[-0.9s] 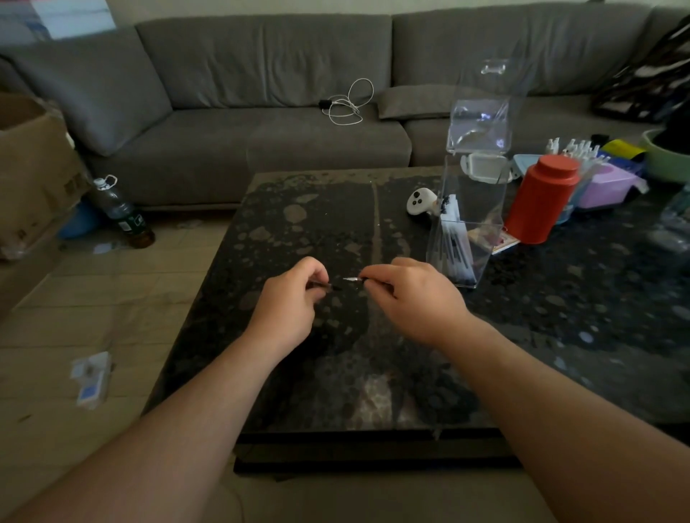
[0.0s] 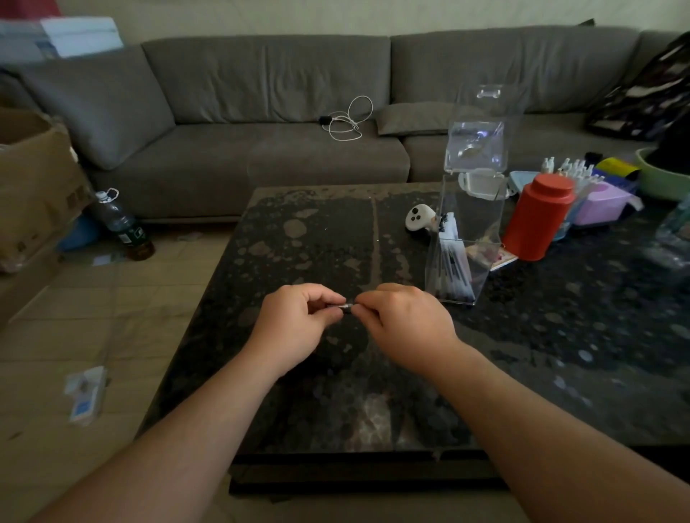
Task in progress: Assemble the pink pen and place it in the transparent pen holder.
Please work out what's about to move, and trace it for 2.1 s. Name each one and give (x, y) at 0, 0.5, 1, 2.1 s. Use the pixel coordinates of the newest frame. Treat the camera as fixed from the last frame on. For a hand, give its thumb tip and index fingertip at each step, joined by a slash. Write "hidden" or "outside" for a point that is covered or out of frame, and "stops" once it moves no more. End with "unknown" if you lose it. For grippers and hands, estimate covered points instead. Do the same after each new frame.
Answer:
dark pen with silver tip: (351, 307) (352, 310) (352, 307) (469, 221)
left hand: (340, 309)/(347, 298) (341, 314)/(352, 303) (353, 312)/(350, 303) (386, 308)/(395, 293)
right hand: (354, 304)/(357, 312) (357, 305)/(354, 311) (356, 307)/(352, 309) (469, 225)/(468, 214)

